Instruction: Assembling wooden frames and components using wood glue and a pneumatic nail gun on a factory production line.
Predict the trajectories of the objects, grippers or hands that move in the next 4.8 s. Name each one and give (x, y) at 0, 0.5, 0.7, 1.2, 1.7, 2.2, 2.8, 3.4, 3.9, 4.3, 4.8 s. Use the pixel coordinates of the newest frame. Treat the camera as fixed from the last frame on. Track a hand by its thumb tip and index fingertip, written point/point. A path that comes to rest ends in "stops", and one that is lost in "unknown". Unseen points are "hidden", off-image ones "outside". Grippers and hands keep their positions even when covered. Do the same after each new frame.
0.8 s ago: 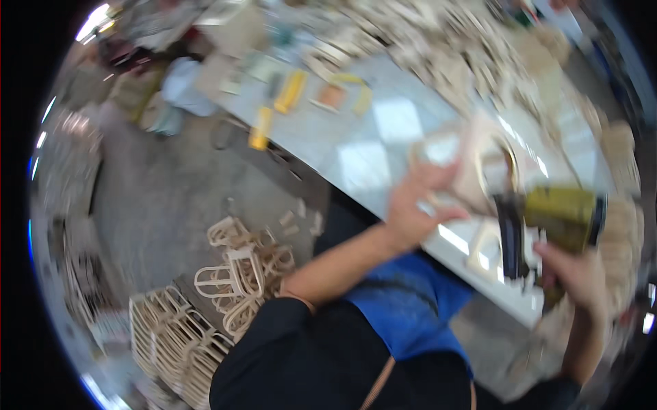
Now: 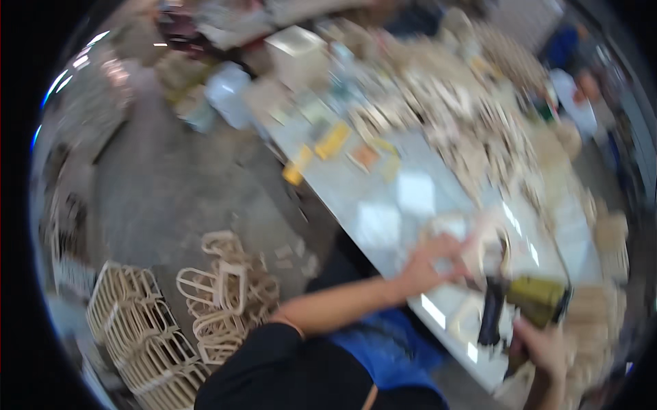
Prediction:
wooden frame with round-holed square panel: (477, 246) (489, 256) (485, 257) (485, 258) (483, 260) (484, 262) (483, 259) (488, 244) stops
yellow-green pneumatic nail gun: (529, 305) (541, 313) (540, 305) (538, 305) (538, 305) (537, 309) (540, 314) (530, 291) stops
left hand: (466, 276)/(471, 238) (470, 287)/(484, 246) (470, 289)/(485, 249) (468, 289)/(484, 249) (467, 291)/(483, 252) (470, 292)/(489, 257) (463, 273)/(480, 235) (468, 289)/(473, 241) (467, 283)/(476, 240) (469, 287)/(478, 245) unknown
right hand: (516, 325)/(516, 331) (521, 337)/(526, 320) (518, 331)/(526, 310) (518, 328)/(528, 308) (520, 328)/(531, 304) (512, 335)/(524, 304) (518, 333)/(529, 312) (511, 312)/(516, 301) (506, 317)/(517, 298) (505, 312)/(515, 296) (506, 312)/(517, 294)

